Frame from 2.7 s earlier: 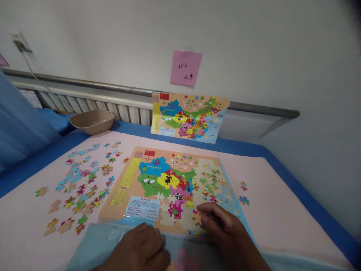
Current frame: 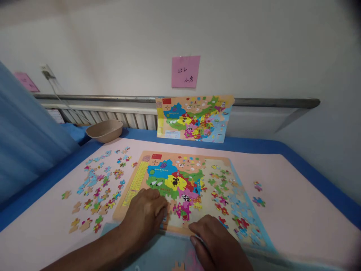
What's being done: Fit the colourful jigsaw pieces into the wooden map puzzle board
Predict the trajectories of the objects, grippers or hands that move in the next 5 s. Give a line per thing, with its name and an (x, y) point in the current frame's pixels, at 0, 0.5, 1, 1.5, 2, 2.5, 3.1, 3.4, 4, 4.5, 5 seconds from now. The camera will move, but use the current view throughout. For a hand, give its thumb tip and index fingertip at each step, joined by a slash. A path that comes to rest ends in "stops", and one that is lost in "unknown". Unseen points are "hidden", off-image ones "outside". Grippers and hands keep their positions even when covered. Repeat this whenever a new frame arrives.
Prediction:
tan jigsaw piece with a magenta patch: (169, 210) (171, 207) (172, 206) (174, 201) stops
left hand: (163, 203)/(161, 215) (165, 205)/(164, 215) (166, 205)/(165, 215) (175, 226)/(178, 224) (172, 225)/(176, 219) (171, 228)/(176, 219) (173, 225)/(177, 218) (173, 225)/(177, 220) unknown
right hand: (197, 234)/(186, 231) (192, 220)/(182, 214) (191, 221)/(181, 215) (189, 222)/(180, 211) (190, 223)/(180, 213) (187, 219)/(182, 213) (187, 218)/(181, 213) (187, 219)/(182, 214) (190, 223)/(182, 214) (187, 217)/(181, 212) (187, 218)/(181, 213)

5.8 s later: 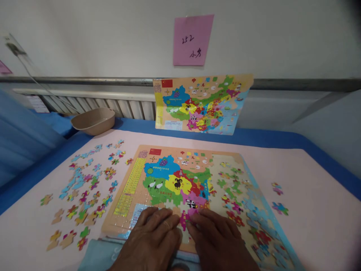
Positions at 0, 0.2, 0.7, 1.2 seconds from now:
left hand: (191, 270)/(180, 232) (190, 267)/(180, 236) (175, 250)/(172, 251) (179, 253)/(172, 237)

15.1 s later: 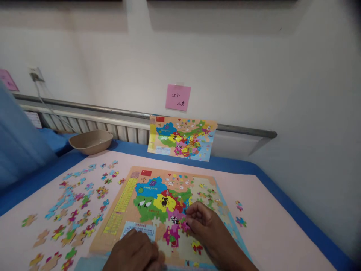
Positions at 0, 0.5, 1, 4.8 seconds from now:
left hand: (157, 252)/(157, 259) (161, 229)/(165, 233) (164, 237)/(171, 238) (162, 250)/(167, 256)
right hand: (185, 219)/(186, 219) (181, 225)/(183, 223) (174, 238)/(175, 234) (193, 248)/(177, 234)

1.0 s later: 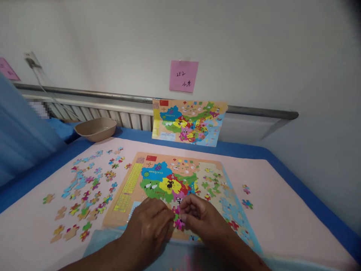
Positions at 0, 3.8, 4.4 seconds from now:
left hand: (171, 216)/(178, 217) (169, 227)/(173, 232) (173, 221)/(175, 213)
right hand: (180, 217)/(181, 213) (199, 225)/(183, 213) (193, 220)/(182, 211)

